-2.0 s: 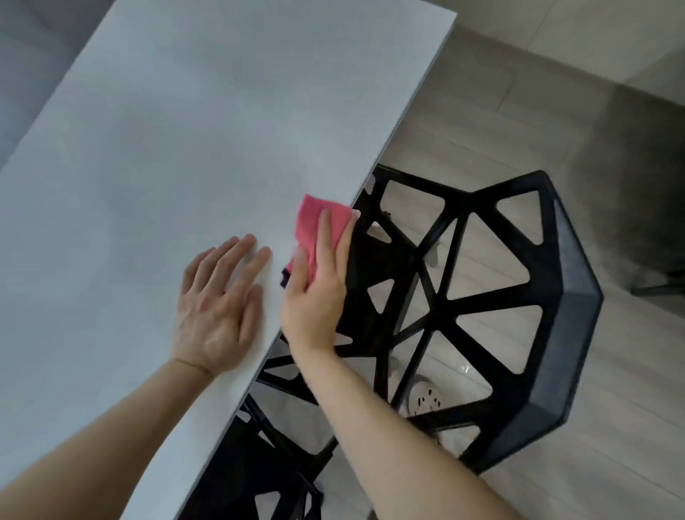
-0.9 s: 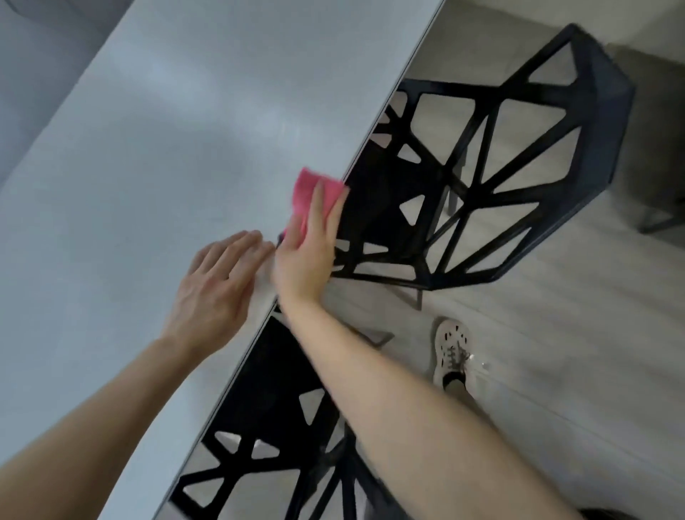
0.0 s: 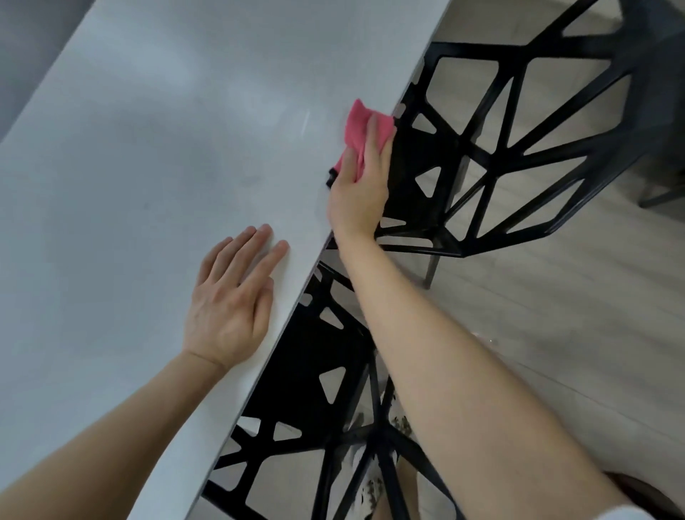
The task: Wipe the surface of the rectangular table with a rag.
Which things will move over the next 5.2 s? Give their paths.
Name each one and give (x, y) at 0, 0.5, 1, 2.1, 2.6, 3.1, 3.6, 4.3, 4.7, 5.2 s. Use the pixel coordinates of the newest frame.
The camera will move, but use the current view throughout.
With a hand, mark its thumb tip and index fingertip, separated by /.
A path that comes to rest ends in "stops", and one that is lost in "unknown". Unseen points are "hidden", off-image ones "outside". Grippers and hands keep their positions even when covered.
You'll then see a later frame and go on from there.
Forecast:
pink rag with black trim: (364, 137) (366, 138) (340, 186) (284, 290) (278, 310) outside outside outside outside outside
left hand: (261, 275)/(280, 240) (259, 276)/(280, 240) (254, 269)/(276, 243) (172, 453)/(187, 419) (166, 453)/(187, 419) (137, 495)/(167, 450) outside outside outside outside
right hand: (350, 146)/(373, 112) (355, 146)/(375, 113) (331, 192)/(349, 159) (267, 299)/(291, 264) (264, 318)/(286, 280) outside/(170, 496) outside outside outside outside

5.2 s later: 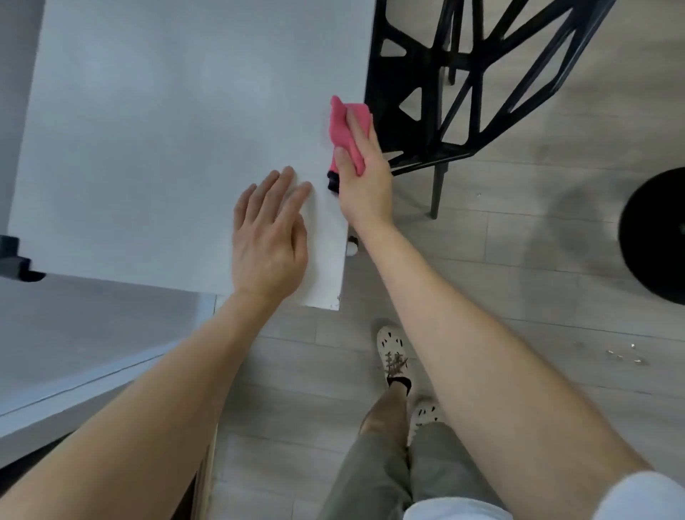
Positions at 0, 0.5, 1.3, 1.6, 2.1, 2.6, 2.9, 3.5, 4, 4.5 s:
pink rag with black trim: (349, 135) (348, 117) (342, 230) (401, 272) (387, 92) (250, 214) (94, 290) (143, 352) (144, 278) (85, 263)
left hand: (288, 214)/(301, 181) (289, 213)/(302, 180) (291, 213)/(301, 184) (293, 228)/(306, 196) (376, 91)/(352, 139) (206, 217)/(210, 275) (51, 311)/(103, 266) (112, 384)/(139, 372) (118, 292)/(142, 293) (64, 268)/(74, 283)
right hand: (338, 147)/(348, 106) (340, 124)/(352, 86) (334, 240)/(336, 198) (393, 260)/(402, 230) (394, 46)/(398, 91) (195, 143)/(207, 153) (30, 300)/(98, 275) (135, 255)/(126, 246) (114, 237)/(70, 228) (119, 234)/(72, 224)

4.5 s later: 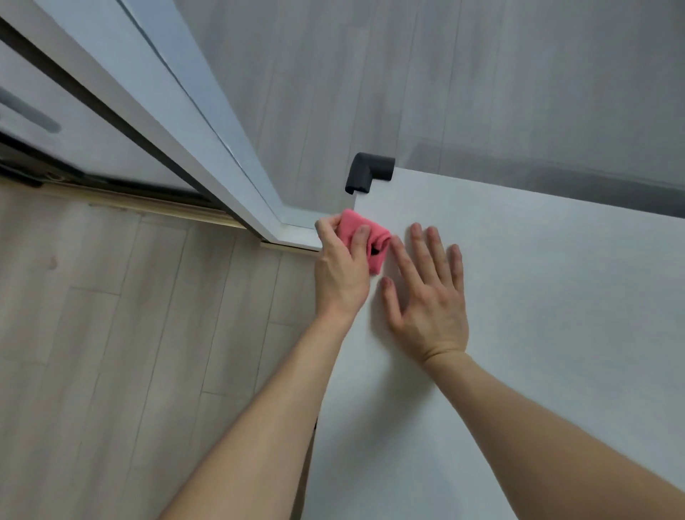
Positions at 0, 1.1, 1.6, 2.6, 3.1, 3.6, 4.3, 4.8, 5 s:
pink rag with black trim: (364, 240) (369, 243) (363, 255) (368, 227) (362, 245) (330, 423) (316, 508) (328, 447) (303, 516)
left hand: (361, 226)/(345, 223) (377, 229)/(356, 216) (371, 245)/(346, 238) (373, 223)/(358, 207) (367, 240)/(353, 223) (337, 422)/(326, 399) (329, 504)/(314, 481) (342, 446)/(325, 428) outside/(308, 492)
right hand: (392, 276)/(405, 232) (373, 290)/(413, 234) (371, 293)/(413, 235) (371, 291)/(414, 234) (376, 288)/(413, 233) (398, 282)/(411, 240) (377, 441)/(387, 396) stops

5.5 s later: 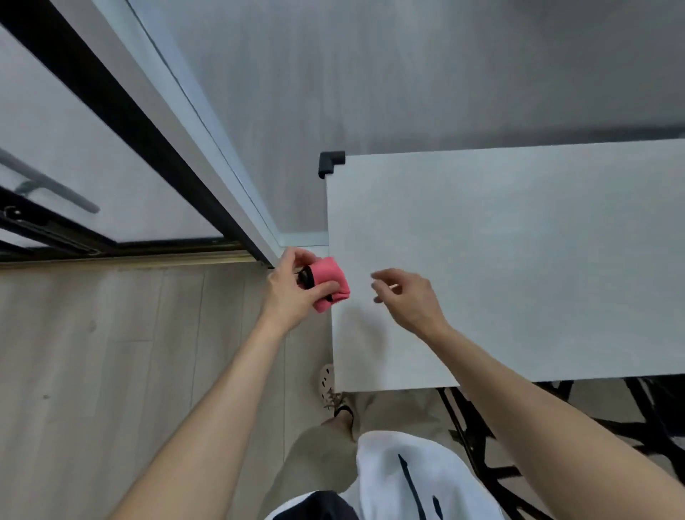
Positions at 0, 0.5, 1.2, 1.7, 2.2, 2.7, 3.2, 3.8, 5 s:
pink rag with black trim: (325, 283) (389, 216) (386, 194) (395, 157) (380, 155) (414, 151) (434, 151) (363, 155) (374, 153)
left hand: (339, 287)/(315, 262) (380, 232)/(362, 199) (386, 203)/(382, 194) (358, 254)/(360, 187) (361, 251)/(363, 184) (359, 251)/(362, 182) (359, 251)/(364, 180) (363, 249)/(364, 183) (364, 252)/(359, 186)
right hand: (378, 283)/(371, 282) (389, 220)/(393, 219) (388, 186)/(387, 202) (407, 159)/(395, 156) (378, 161)/(375, 154) (407, 152)/(409, 156) (426, 150)/(428, 147) (362, 159)/(360, 156) (378, 161)/(369, 157)

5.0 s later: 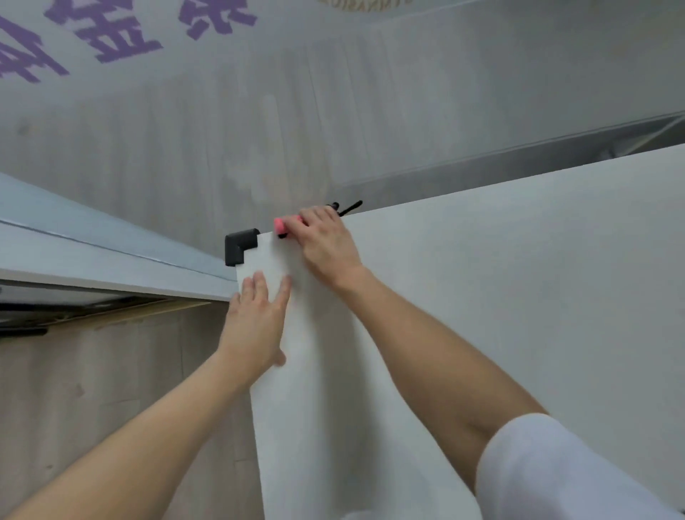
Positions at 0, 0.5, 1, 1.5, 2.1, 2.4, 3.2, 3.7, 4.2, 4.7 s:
pink rag with black trim: (295, 223) (370, 206) (390, 204) (445, 192) (641, 150) (506, 181) (588, 157) (630, 150) (667, 141) (548, 197)
left hand: (295, 364)/(280, 274) (372, 315)/(381, 230) (371, 311)/(387, 225) (373, 311)/(389, 224) (435, 296)/(465, 225) (451, 278)/(522, 214) (452, 270)/(529, 212) (451, 265)/(529, 212) (449, 263)/(527, 211) (425, 308)/(447, 297)
right hand: (303, 233)/(290, 228) (366, 222)/(357, 217) (397, 214)/(381, 207) (458, 196)/(435, 189) (631, 157)/(617, 155) (516, 188)/(495, 181) (586, 164)/(563, 164) (621, 161)/(598, 157) (662, 153)/(631, 151) (569, 221)/(532, 205)

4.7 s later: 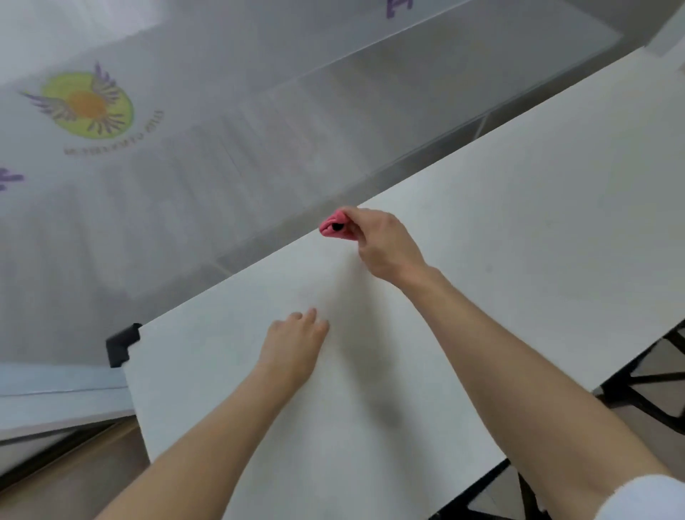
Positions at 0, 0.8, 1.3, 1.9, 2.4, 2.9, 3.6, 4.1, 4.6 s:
pink rag with black trim: (339, 224) outside outside outside outside outside (603, 69) (582, 80) (565, 90)
left hand: (303, 342)/(320, 325) outside outside outside outside outside/(666, 93) (672, 98)/(600, 111) (678, 94)/(601, 111) (679, 94)/(601, 111)
right hand: (363, 235)/(330, 233) outside outside outside outside outside (627, 60)/(602, 62) (600, 69)/(579, 75) (585, 84)/(560, 82)

